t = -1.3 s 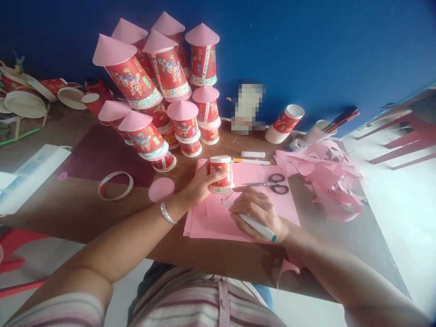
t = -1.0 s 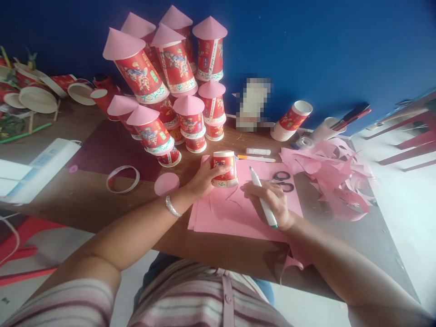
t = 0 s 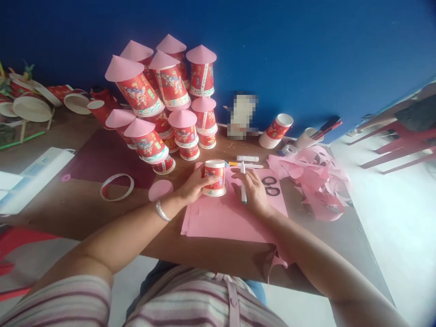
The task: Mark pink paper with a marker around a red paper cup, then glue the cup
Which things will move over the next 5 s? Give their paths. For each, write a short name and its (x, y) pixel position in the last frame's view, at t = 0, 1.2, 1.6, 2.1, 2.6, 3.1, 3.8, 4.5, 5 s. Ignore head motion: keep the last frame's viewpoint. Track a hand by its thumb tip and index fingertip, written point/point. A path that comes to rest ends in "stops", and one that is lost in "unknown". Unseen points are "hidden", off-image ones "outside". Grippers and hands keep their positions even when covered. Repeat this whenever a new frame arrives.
white marker with green end: (243, 183) (250, 177) (249, 188) (258, 210) (252, 212) (250, 212) (249, 214) (254, 206) (258, 203)
left hand: (222, 176)/(221, 172) (221, 175)/(225, 169) (217, 164)/(223, 165) (226, 168)/(226, 171) (229, 174)/(224, 173) stops
right hand: (236, 183)/(231, 178) (245, 174)/(239, 170) (241, 184)/(234, 176) (239, 196)/(235, 192) (236, 199)/(237, 203) (237, 199)/(235, 202) (238, 202)/(231, 203) (239, 198)/(236, 201) (242, 196)/(240, 197)

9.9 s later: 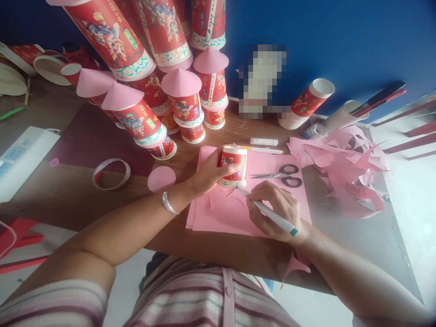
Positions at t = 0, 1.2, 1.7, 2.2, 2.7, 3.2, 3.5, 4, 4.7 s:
white marker with green end: (268, 212) (269, 211) (268, 215) (267, 214) (265, 214) (268, 220) (267, 219) (264, 223) (268, 215)
left hand: (244, 165)/(237, 158) (244, 164)/(236, 159) (244, 164)/(236, 158) (244, 164)/(236, 159) (244, 165)/(238, 158) (244, 164)/(237, 158) (241, 161)/(239, 147) (247, 165)/(238, 159) (243, 164)/(238, 164)
right hand: (253, 199)/(250, 203) (255, 196)/(251, 201) (253, 200)/(248, 204) (253, 198)/(247, 202) (250, 197)/(243, 201) (250, 204)/(244, 209) (249, 204)/(244, 210) (246, 209)/(240, 215) (252, 197)/(249, 204)

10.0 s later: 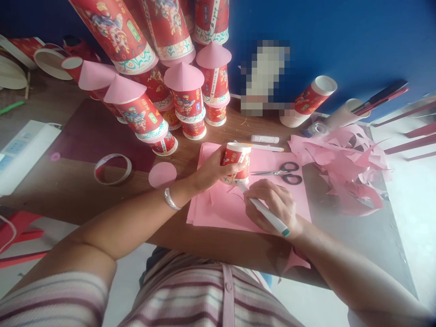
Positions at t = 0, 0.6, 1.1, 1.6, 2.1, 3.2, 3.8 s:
white marker with green end: (264, 211) (266, 217) (264, 217) (263, 217) (264, 220) (264, 215) (263, 215)
left hand: (247, 164)/(239, 158) (243, 159)/(236, 161) (239, 155)/(243, 147) (246, 158)/(240, 158) (246, 159)/(239, 158) (248, 161)/(240, 154) (248, 161)/(240, 154)
right hand: (249, 193)/(245, 199) (250, 202)/(244, 206) (248, 202)/(242, 207) (247, 202)/(242, 207) (248, 203)/(243, 209) (250, 198)/(245, 203) (250, 198)/(244, 201)

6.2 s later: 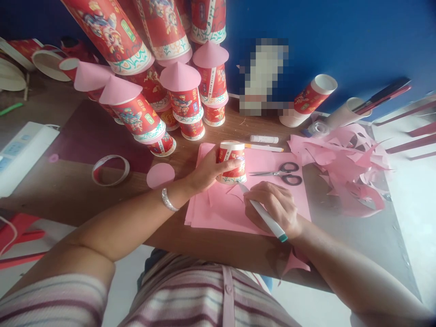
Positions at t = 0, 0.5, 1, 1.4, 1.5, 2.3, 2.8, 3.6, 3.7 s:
left hand: (245, 162)/(237, 159) (242, 160)/(237, 157) (240, 155)/(240, 150) (245, 163)/(237, 160) stops
right hand: (251, 195)/(245, 201) (251, 201)/(245, 207) (247, 202)/(241, 210) (246, 202)/(242, 210) (248, 201)/(242, 206) (248, 198)/(242, 201) (250, 199)/(242, 204) (250, 196)/(244, 201) (250, 195)/(245, 200)

